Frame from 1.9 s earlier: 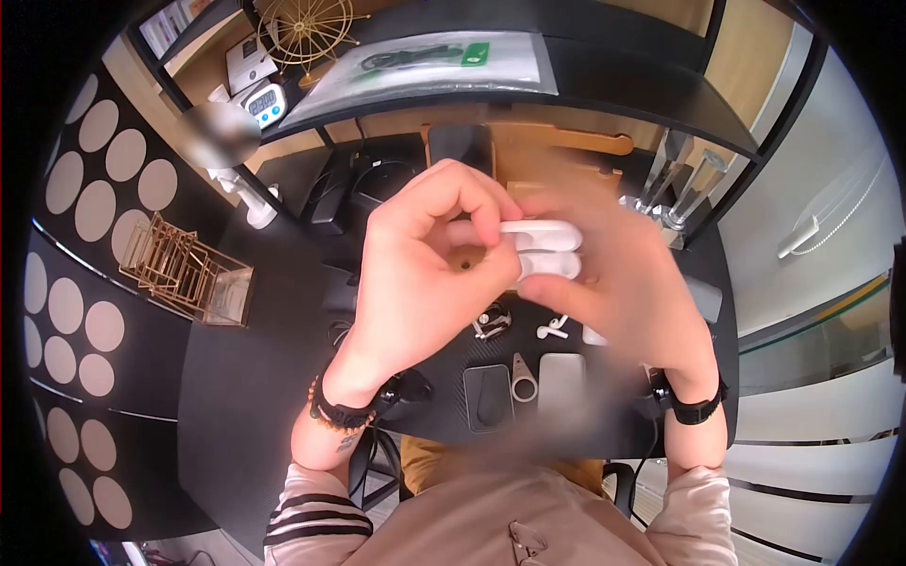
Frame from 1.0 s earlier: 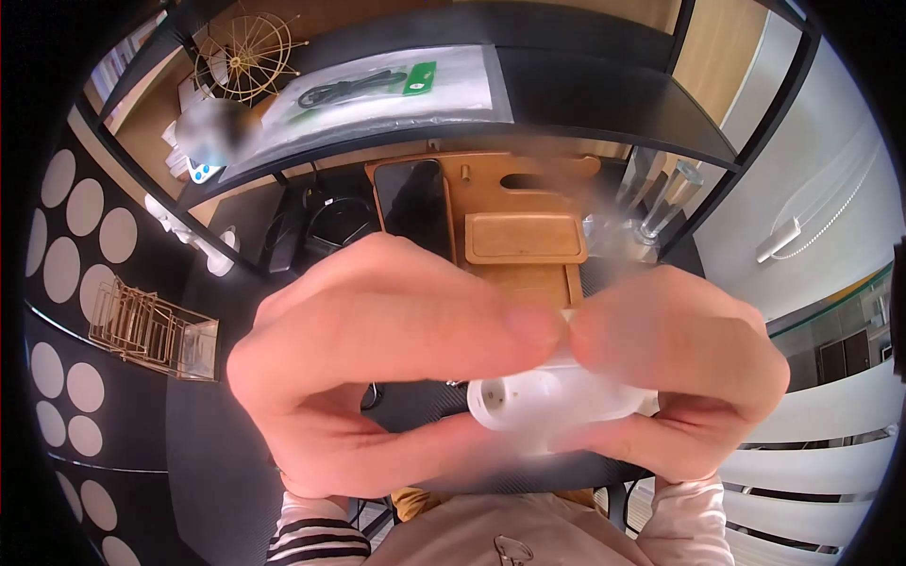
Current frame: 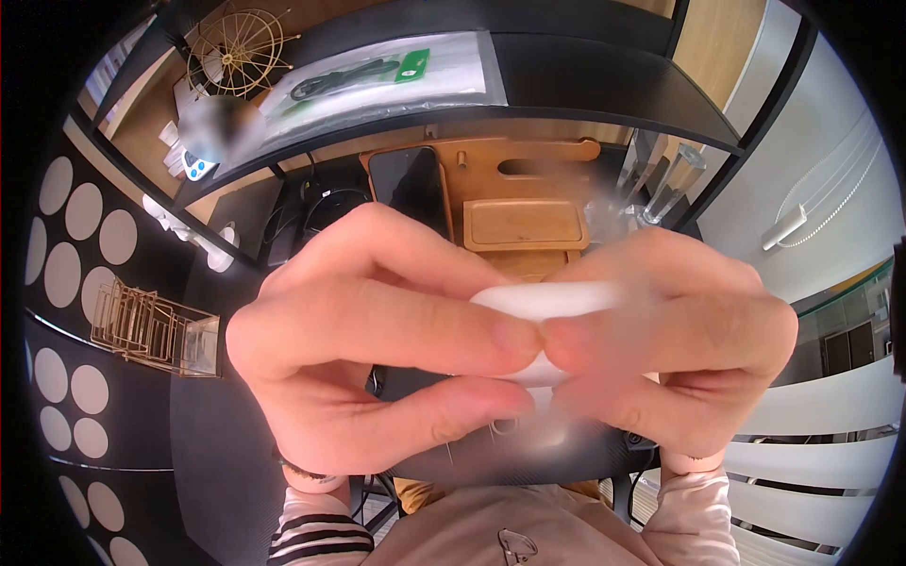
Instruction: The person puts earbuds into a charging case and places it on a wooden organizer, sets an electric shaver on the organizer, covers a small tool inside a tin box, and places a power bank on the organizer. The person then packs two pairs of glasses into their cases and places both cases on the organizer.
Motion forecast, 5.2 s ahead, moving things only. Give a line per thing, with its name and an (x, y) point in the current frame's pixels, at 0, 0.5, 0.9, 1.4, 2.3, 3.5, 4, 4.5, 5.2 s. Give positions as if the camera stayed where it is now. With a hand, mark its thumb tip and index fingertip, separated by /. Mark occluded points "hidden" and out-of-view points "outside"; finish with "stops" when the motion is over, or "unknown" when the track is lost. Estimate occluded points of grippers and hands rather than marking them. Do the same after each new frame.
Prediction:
white earbud charging case: (559, 328) (554, 347) (554, 352) (553, 351) (573, 328) (573, 338) (567, 335) (557, 333) (533, 325)
left hand: (510, 425)/(496, 348) (498, 425)/(497, 329) (494, 432)/(505, 327) (502, 436)/(508, 316) (533, 393)/(548, 347) (536, 410)/(533, 349) (537, 399)/(556, 310) (535, 404)/(535, 315) (522, 381)/(477, 227)
right hand: (565, 364)/(573, 352) (586, 365)/(565, 327) (584, 376)/(560, 330) (590, 396)/(562, 328) (613, 364)/(614, 283) (611, 366)/(590, 276) (602, 362)/(589, 261) (585, 359)/(577, 206) (551, 452)/(577, 170)

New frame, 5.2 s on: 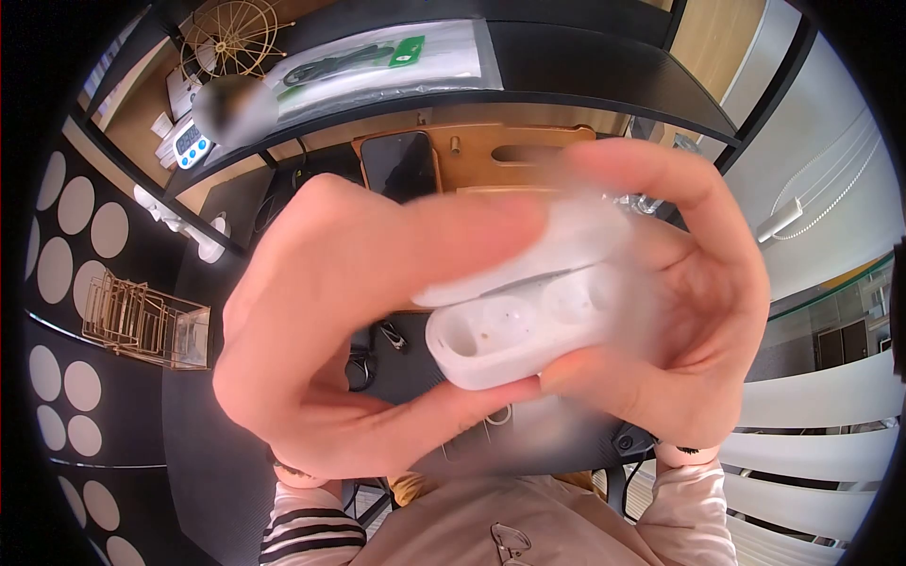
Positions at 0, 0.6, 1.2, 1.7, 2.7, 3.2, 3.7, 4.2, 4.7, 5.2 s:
white earbud charging case: (531, 300) (540, 310) (533, 292) (521, 317) (514, 274) (494, 259) (471, 249) (448, 271) (448, 271) hidden
left hand: (518, 364)/(472, 194) (541, 393)/(543, 297) (522, 365)/(529, 261) (493, 344)/(526, 289) (490, 289)/(496, 273) (524, 320)/(514, 273) (512, 300)/(503, 261) (544, 457)/(554, 448) (522, 430)/(519, 433) (551, 442)/(549, 424)
right hand: (551, 437)/(576, 140) (566, 369)/(578, 156) (564, 398)/(556, 182) (654, 269)/(634, 155) (681, 322)/(701, 255) (660, 342)/(649, 262) (654, 335)/(627, 267) (519, 467)/(447, 397) (461, 502)/(434, 361) (465, 437)/(439, 339)

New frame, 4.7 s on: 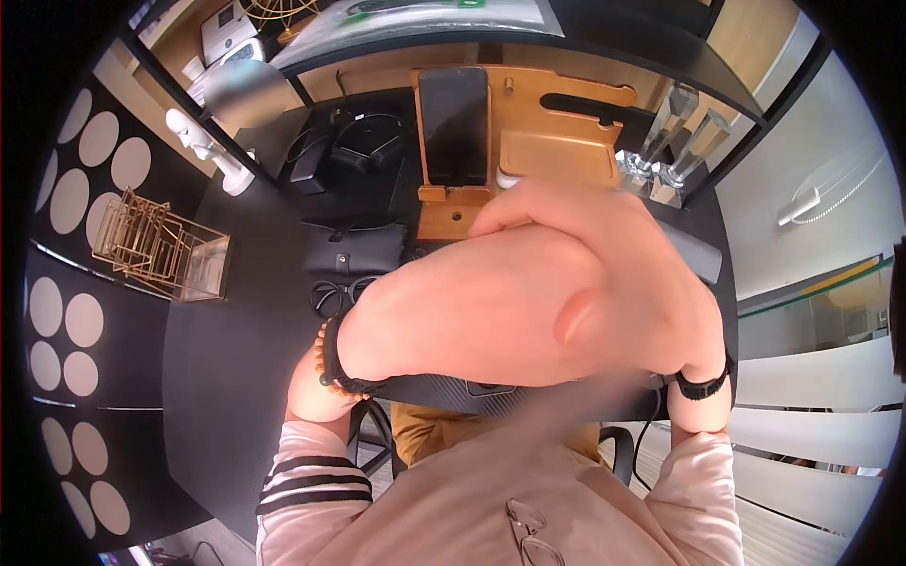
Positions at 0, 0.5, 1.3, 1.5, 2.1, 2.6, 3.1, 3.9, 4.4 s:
left hand: (576, 331)/(572, 335) (609, 339)/(605, 323) (612, 286)/(635, 248) (598, 271)/(618, 229) (613, 287)/(632, 241) (598, 342)/(631, 276) (584, 328)/(608, 255) (669, 286)/(632, 242) (668, 282)/(635, 245)
right hand: (544, 354)/(498, 240) (562, 260)/(505, 219) (562, 169)/(515, 173) unknown

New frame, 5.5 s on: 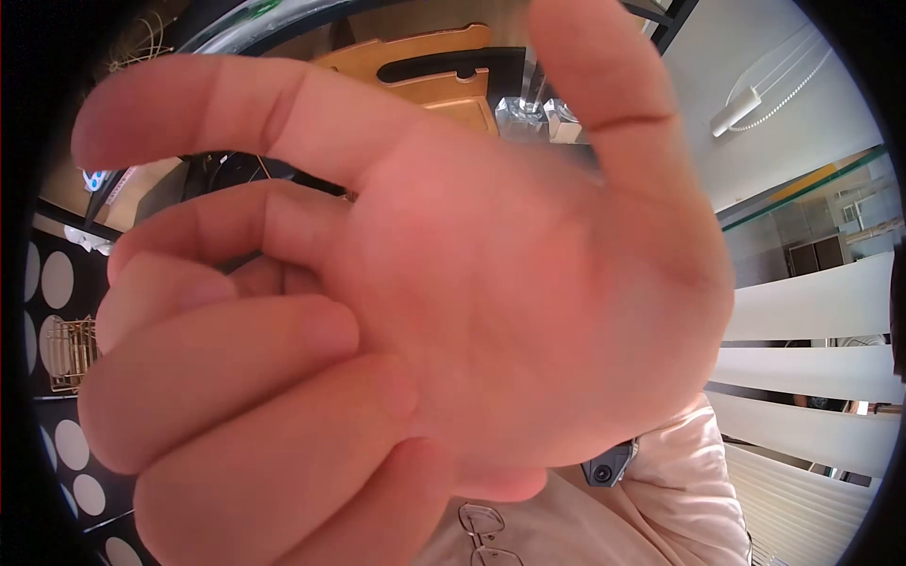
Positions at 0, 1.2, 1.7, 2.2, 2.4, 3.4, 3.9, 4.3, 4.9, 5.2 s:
left hand: (559, 345)/(490, 298) (506, 437)/(443, 378) (490, 457)/(464, 444) (542, 499)/(494, 515) (455, 507)/(381, 549) (383, 557)/(306, 492) (374, 426)/(317, 428) (386, 509)/(332, 467) (350, 426)/(302, 415) (343, 425)/(291, 420)

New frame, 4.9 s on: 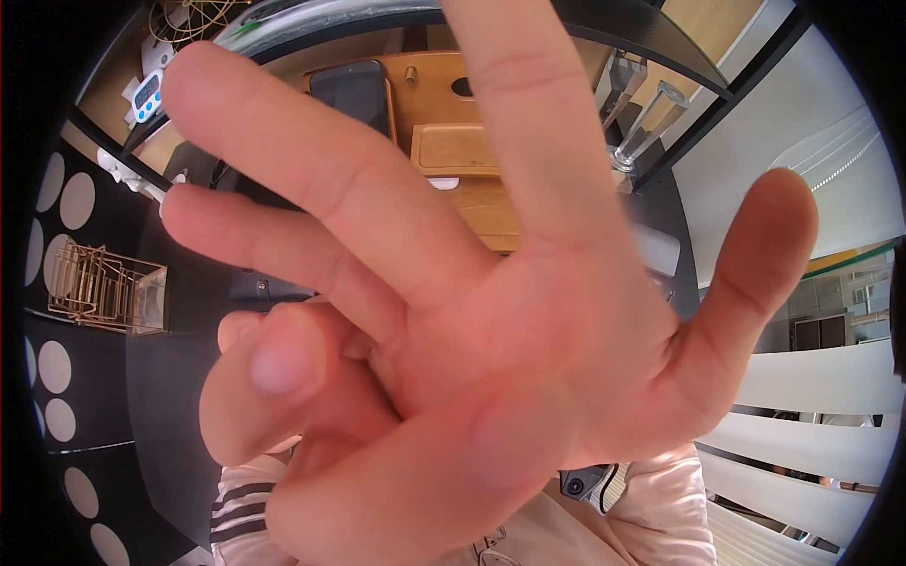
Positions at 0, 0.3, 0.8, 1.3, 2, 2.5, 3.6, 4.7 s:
left hand: (436, 419)/(400, 405) (409, 415)/(362, 404) (399, 482)/(352, 420) (353, 433)/(298, 334) (287, 263)/(283, 220) (244, 164)/(279, 195) (209, 195)/(288, 232) (492, 529)/(475, 416)
right hand: (687, 243)/(590, 215) (686, 242)/(588, 216) (686, 237)/(589, 212) (687, 231)/(591, 209) (689, 234)/(598, 213) (681, 240)/(589, 227) (701, 236)/(562, 222) (696, 229)/(552, 216)

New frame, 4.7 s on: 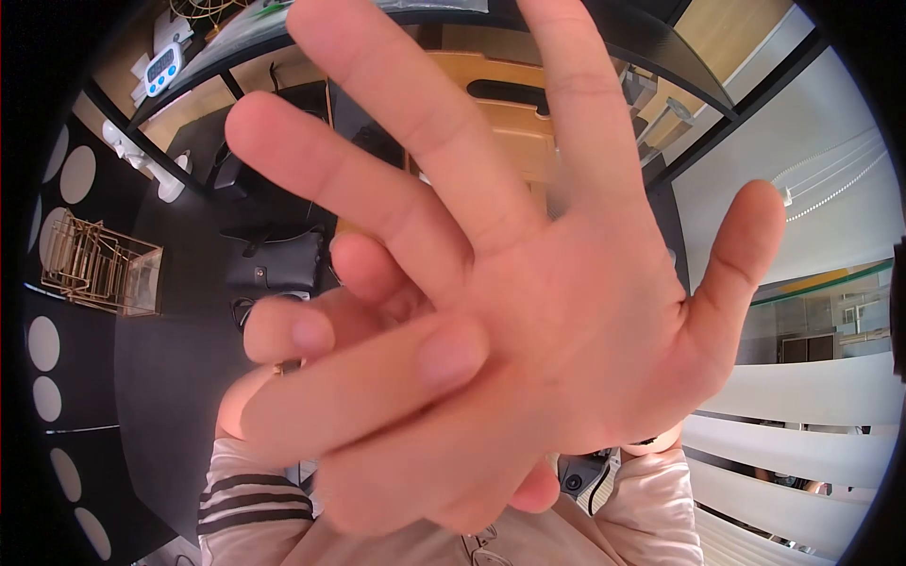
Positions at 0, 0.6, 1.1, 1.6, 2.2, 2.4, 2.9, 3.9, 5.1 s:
left hand: (545, 499)/(533, 385) (509, 497)/(464, 430) (497, 516)/(435, 475) (534, 481)/(451, 473) (469, 522)/(390, 438) outside/(407, 494) (423, 560)/(414, 421) (410, 473)/(375, 347) (526, 457)/(521, 338)
right hand: (709, 234)/(594, 211) (704, 225)/(588, 201) (701, 220)/(586, 197) (696, 215)/(581, 192) (685, 208)/(564, 184) (682, 206)/(559, 182) (678, 203)/(546, 178) (671, 183)/(536, 162) (674, 159)/(553, 137)

